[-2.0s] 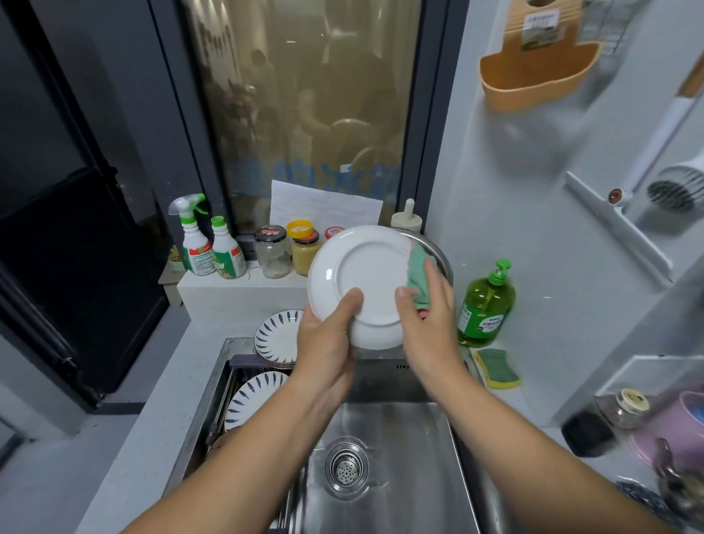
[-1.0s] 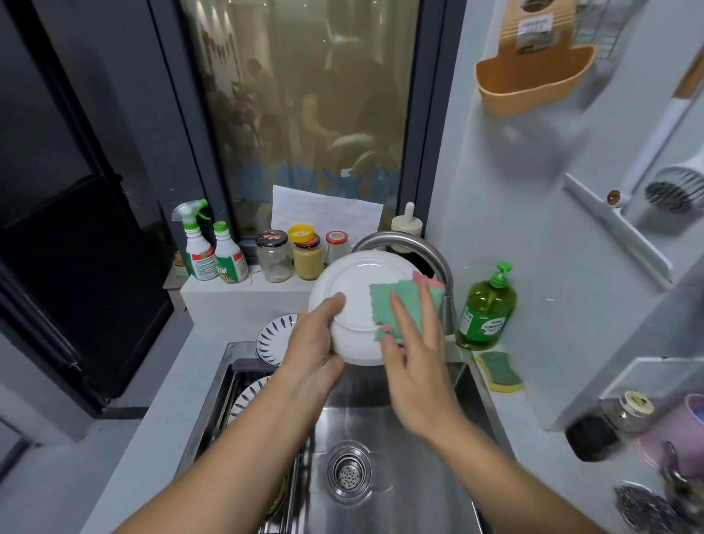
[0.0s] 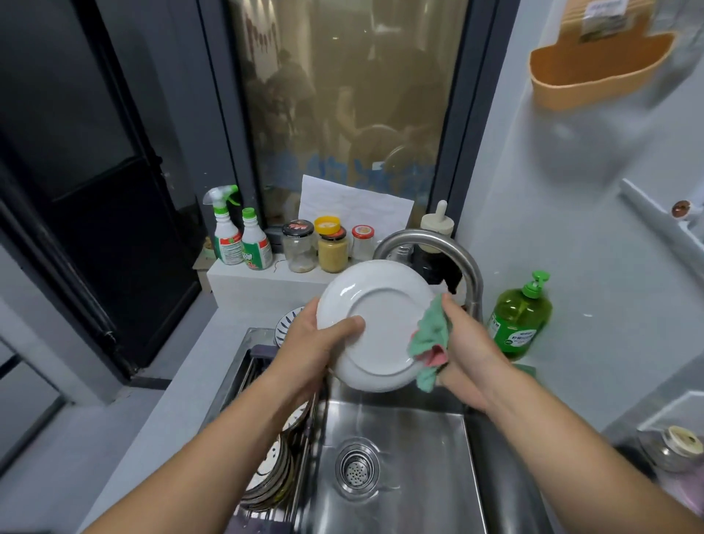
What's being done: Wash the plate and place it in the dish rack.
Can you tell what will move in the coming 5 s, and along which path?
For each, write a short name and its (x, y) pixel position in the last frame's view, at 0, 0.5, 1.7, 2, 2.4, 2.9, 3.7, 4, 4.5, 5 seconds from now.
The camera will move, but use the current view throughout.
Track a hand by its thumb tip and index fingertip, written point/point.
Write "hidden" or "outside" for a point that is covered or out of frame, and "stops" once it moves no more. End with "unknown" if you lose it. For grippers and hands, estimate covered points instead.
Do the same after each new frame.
white plate with blue petal rim: (380, 325) (326, 324) (306, 327) stops
green and pink dishcloth: (430, 342) (370, 322) (333, 321) (335, 319) (339, 318) (336, 324) (307, 399) stops
left hand: (365, 323)/(354, 297) (275, 291)/(304, 306) (278, 304)/(285, 311) (281, 307)/(285, 316) (282, 311)/(288, 326) (264, 323)/(272, 341) (281, 346)/(273, 360) (284, 347)/(277, 363) (284, 348)/(282, 361) (286, 349)/(282, 356)
right hand: (442, 292)/(412, 317) (369, 305)/(356, 305) (337, 321)/(337, 315) (338, 317)/(344, 313) (347, 316)/(345, 314) (349, 322)/(341, 319) (318, 383)/(310, 381) (313, 387)/(306, 379) stops

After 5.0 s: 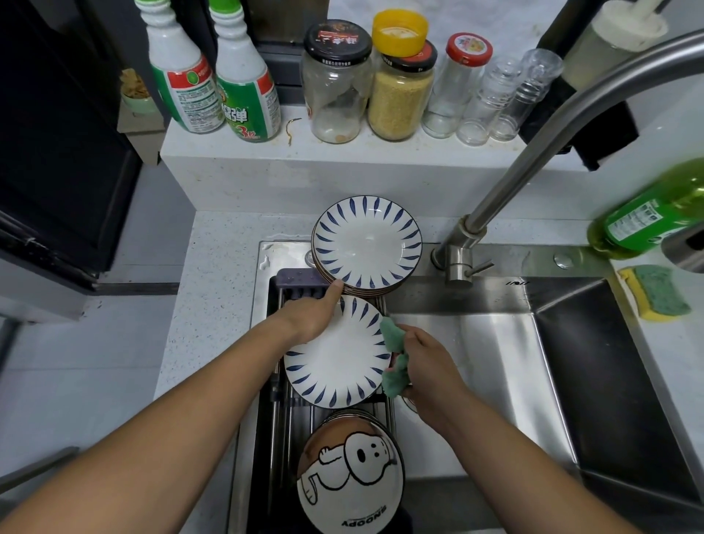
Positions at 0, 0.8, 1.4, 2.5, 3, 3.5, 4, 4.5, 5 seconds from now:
white plate with blue petal rim: (338, 351) (330, 354) (334, 353) (449, 382) (633, 435) outside hidden outside hidden
green and pink dishcloth: (394, 356) (390, 358) (389, 357) (517, 372) (692, 408) outside outside outside hidden
left hand: (342, 279)/(326, 280) (328, 276)/(315, 297) (328, 274)/(315, 302) (399, 301)/(410, 334) (529, 349)/(545, 370) outside outside outside outside
right hand: (407, 341)/(385, 330) (401, 341)/(385, 336) (399, 342)/(387, 343) (525, 356)/(502, 346) outside/(688, 388) outside outside unknown

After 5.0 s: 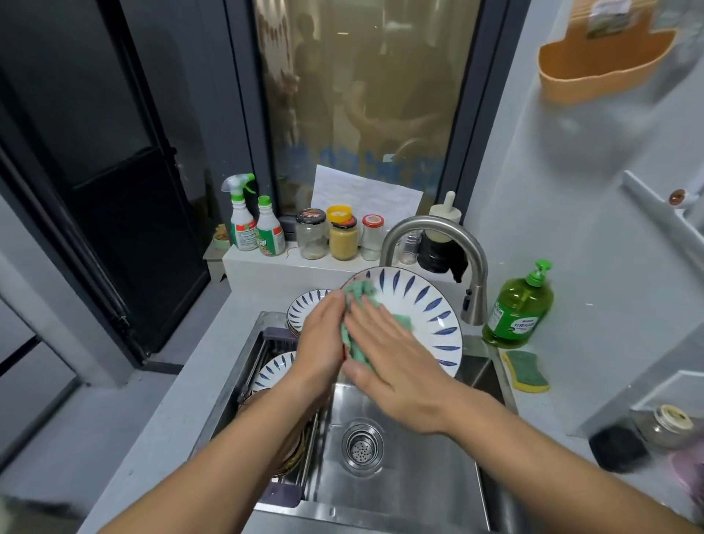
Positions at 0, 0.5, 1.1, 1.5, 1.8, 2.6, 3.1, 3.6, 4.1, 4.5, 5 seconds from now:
white plate with blue petal rim: (400, 326) (399, 326) (384, 307) (385, 318) (410, 317) (411, 330) (411, 326) (402, 307) (405, 295) (417, 281) (407, 297)
green and pink dishcloth: (366, 317) (400, 296) (376, 345) (398, 332) (441, 301) (410, 276) (415, 286) (439, 289) (449, 277) (473, 268) (453, 286)
left hand: (339, 298)/(364, 304) (351, 282)/(368, 303) (334, 288)/(356, 288) (353, 319)/(378, 318) (377, 278)/(375, 318) (414, 323)/(404, 301) (407, 320)/(394, 299) (397, 300)/(386, 275) (392, 287)/(380, 274) (403, 294)/(401, 286) (394, 282)/(388, 269)
right hand: (342, 362)/(341, 304) (389, 332)/(383, 276) (380, 357)/(372, 331) (389, 338)/(386, 323) (421, 307)/(424, 292) (411, 290)/(400, 254) (430, 288)/(418, 255) (438, 275)/(439, 239) (453, 272)/(464, 247) (455, 266)/(474, 240) (443, 288)/(463, 261)

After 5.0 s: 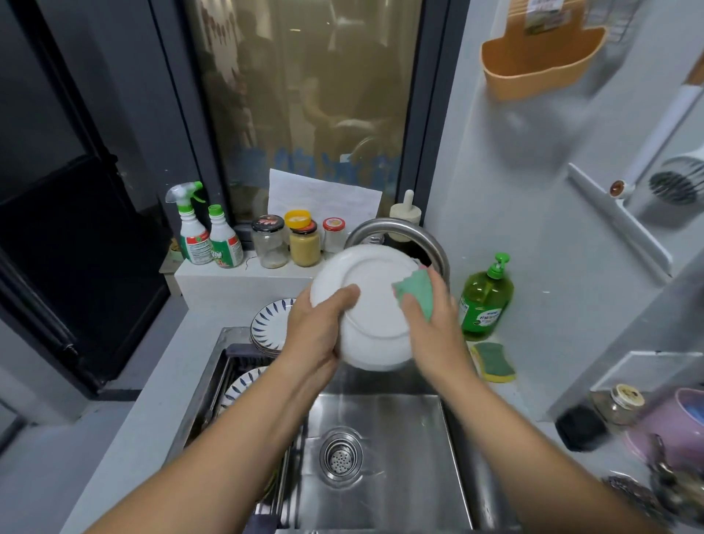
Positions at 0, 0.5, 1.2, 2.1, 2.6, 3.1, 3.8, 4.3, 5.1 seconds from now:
white plate with blue petal rim: (370, 306) (373, 314) (364, 334) (276, 335) (276, 322) (281, 317) (274, 314) stops
green and pink dishcloth: (415, 292) (420, 284) (409, 320) (311, 339) (307, 331) (311, 326) (318, 326) (297, 398) (278, 409)
left hand: (355, 292)/(348, 279) (352, 297)/(349, 294) (351, 333)/(338, 315) (238, 296)/(249, 326) (247, 307)/(257, 316) (253, 299)/(264, 314) (252, 304)/(256, 313) (232, 336)/(247, 362) (256, 341)/(247, 361)
right hand: (404, 295)/(423, 264) (403, 289)/(411, 256) (410, 313)/(414, 295) (310, 333)/(301, 334) (305, 314)/(301, 324) (313, 308)/(306, 317) (329, 309)/(324, 314) (298, 379)/(297, 386) (285, 387)/(279, 388)

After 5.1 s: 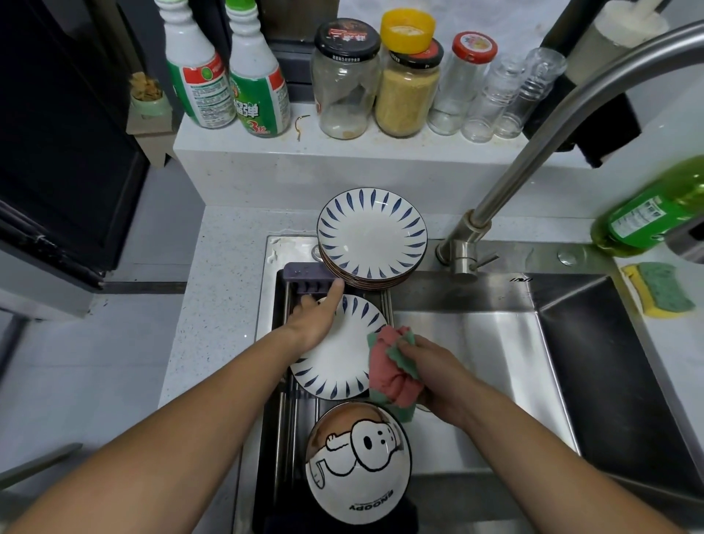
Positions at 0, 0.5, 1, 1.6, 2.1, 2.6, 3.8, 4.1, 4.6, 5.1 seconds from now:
white plate with blue petal rim: (339, 347) (348, 342) (353, 344) (425, 360) (540, 393) outside hidden hidden hidden hidden
green and pink dishcloth: (393, 371) (414, 351) (428, 348) (513, 358) (669, 404) outside outside outside outside outside
left hand: (345, 272)/(312, 286) (359, 279)/(322, 294) (364, 277)/(340, 285) (405, 287)/(405, 320) (463, 317)/(474, 332) (673, 344)/(681, 372) outside unknown
right hand: (396, 340)/(386, 339) (412, 319)/(401, 327) (426, 316)/(413, 322) (503, 313)/(486, 332) (680, 348)/(651, 363) outside outside outside outside unknown

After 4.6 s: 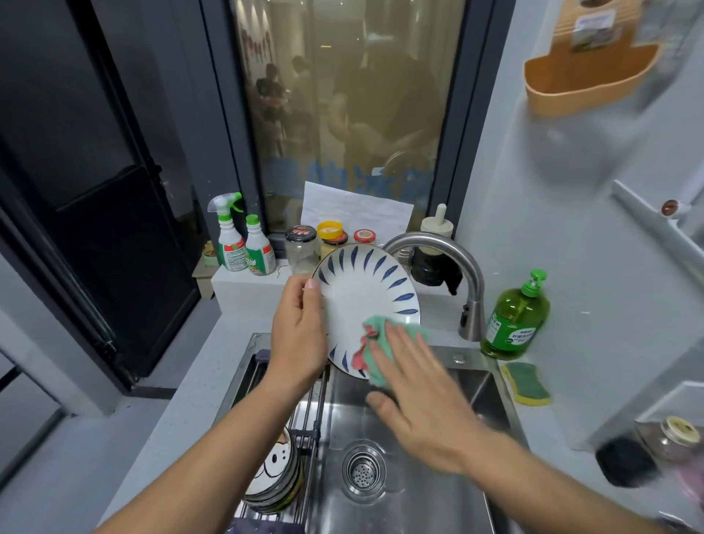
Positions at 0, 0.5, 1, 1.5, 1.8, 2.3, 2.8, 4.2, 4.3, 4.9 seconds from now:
white plate with blue petal rim: (364, 310) (393, 312) (402, 321) (362, 312) (380, 317) (404, 339) (408, 354) (408, 340) (405, 324) (407, 304)
green and pink dishcloth: (385, 348) (361, 326) (362, 355) (387, 353) (391, 351) (443, 304) (438, 290) (445, 287) (445, 282) (466, 277)
left hand: (309, 278)/(324, 295) (328, 285)/(338, 303) (333, 285)/(347, 311) (304, 281)/(321, 294) (339, 308)/(359, 303) (366, 295)/(371, 311) (391, 333)/(379, 322) (391, 323)/(377, 305) (389, 309)/(374, 293) (381, 300)/(379, 296)
right hand: (371, 390)/(370, 331) (347, 368)/(337, 322) (355, 380)/(337, 331) (379, 390)/(372, 340) (375, 364)/(373, 334) (425, 318)/(425, 287) (450, 294)/(429, 279) (454, 274)/(436, 257) (454, 270)/(441, 245) (443, 273)/(456, 241)

